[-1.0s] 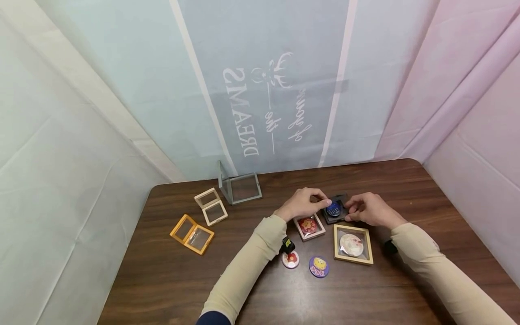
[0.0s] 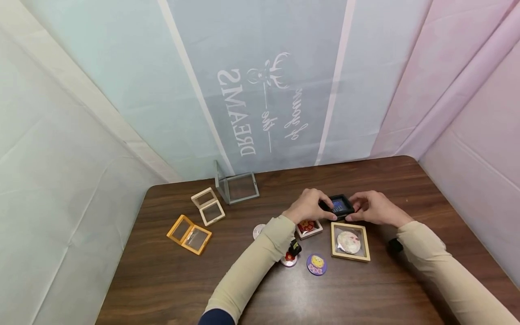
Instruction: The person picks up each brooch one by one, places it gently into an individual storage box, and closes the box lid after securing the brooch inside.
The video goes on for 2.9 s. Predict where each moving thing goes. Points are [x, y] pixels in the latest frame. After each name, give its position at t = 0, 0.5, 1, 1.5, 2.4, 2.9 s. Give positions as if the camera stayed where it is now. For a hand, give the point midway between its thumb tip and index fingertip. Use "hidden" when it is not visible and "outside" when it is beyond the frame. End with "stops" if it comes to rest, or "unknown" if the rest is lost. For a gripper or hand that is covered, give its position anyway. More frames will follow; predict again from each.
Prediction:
left hand: [341, 215] [342, 215] [342, 215] [342, 216] [312, 187] [259, 170]
right hand: [353, 212] [355, 210] [356, 209] [355, 210] [356, 207] [349, 199]

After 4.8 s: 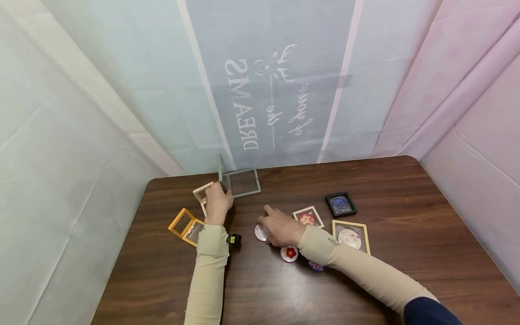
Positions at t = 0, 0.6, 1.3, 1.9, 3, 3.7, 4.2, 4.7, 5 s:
gray display box: [241, 181] [241, 181] [254, 182] [270, 185] [272, 189] stops
pale pink round brooch: [263, 232] [264, 237] [267, 238] [276, 230] [279, 201] [278, 193] stops
left hand: [231, 194] [230, 193] [241, 185] [257, 188] [259, 184] [260, 184] [260, 184] [258, 180] [256, 174]
right hand: [266, 235] [267, 238] [270, 236] [280, 226] [284, 195] [282, 187] [285, 187] [287, 187] [290, 188]

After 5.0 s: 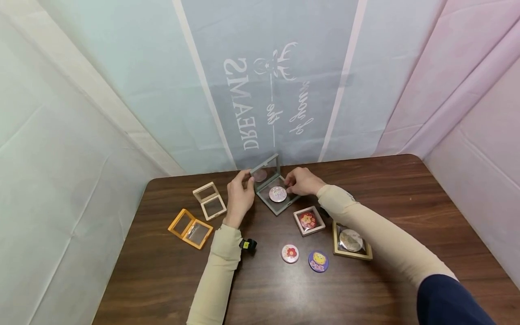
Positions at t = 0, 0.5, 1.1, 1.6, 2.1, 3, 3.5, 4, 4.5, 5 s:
gray display box: [275, 190] [277, 190] [279, 193] [280, 194] [279, 193] [283, 193] stops
left hand: [257, 174] [262, 177] [272, 191] [279, 203] [284, 211] [289, 213] [288, 214] [284, 209] [253, 209] [202, 215]
right hand: [290, 189] [297, 190] [301, 191] [301, 190] [297, 193] [305, 192] [306, 193] [308, 193] [314, 207] [321, 231]

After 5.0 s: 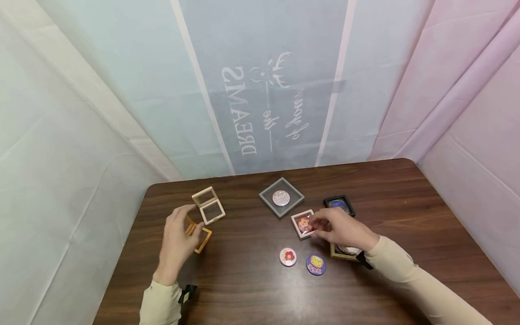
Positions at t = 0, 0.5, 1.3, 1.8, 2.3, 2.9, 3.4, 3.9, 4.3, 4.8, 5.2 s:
orange display box: [190, 235] [190, 235] [188, 233] [189, 234] [197, 234] [224, 232] [244, 229] [257, 227] [262, 228] [268, 226] [269, 227]
purple and yellow round brooch: [316, 265] [316, 265] [314, 268] [314, 267] [314, 262] [310, 256] [303, 245] [294, 238] [286, 234] [277, 231] [273, 231]
left hand: [201, 217] [175, 228] [180, 242] [181, 241] [190, 239] [218, 235] [238, 230] [251, 228] [257, 227] [262, 225] [263, 225]
right hand: [317, 233] [315, 267] [315, 269] [318, 266] [320, 259] [316, 252] [311, 241] [300, 232] [292, 229] [284, 226] [280, 227]

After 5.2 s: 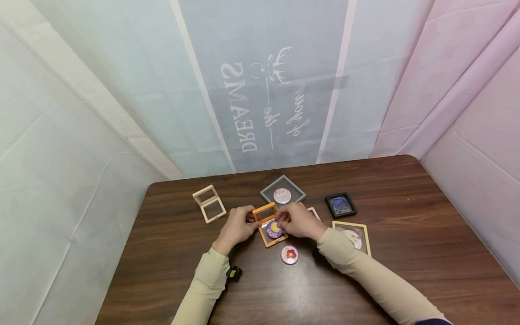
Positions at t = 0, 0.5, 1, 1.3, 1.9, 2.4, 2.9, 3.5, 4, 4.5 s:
left hand: [264, 223] [263, 223] [263, 223] [263, 223] [263, 223] [261, 216] [261, 213] [261, 215] stops
right hand: [281, 225] [279, 225] [276, 227] [274, 231] [276, 233] [275, 233] [279, 233] [280, 235] stops

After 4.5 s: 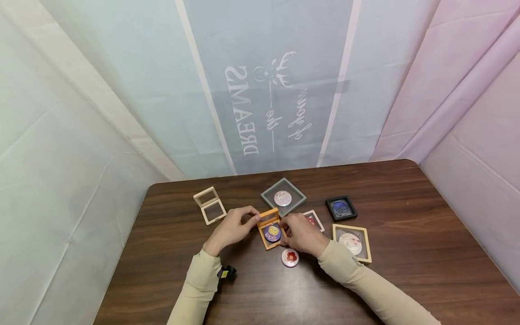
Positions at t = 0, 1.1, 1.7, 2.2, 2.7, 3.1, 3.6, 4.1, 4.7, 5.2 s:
white brooch with red flower: [290, 257] [290, 257] [290, 257] [290, 257] [290, 257] [290, 257] [290, 257] [290, 257] [289, 252] [289, 246]
left hand: [264, 220] [272, 242] [274, 236] [273, 237] [274, 237] [274, 237] [275, 237] [245, 201] [199, 193] [205, 202]
right hand: [284, 238] [283, 235] [283, 236] [284, 237] [285, 237] [284, 237] [291, 246] [298, 262] [295, 255] [294, 244]

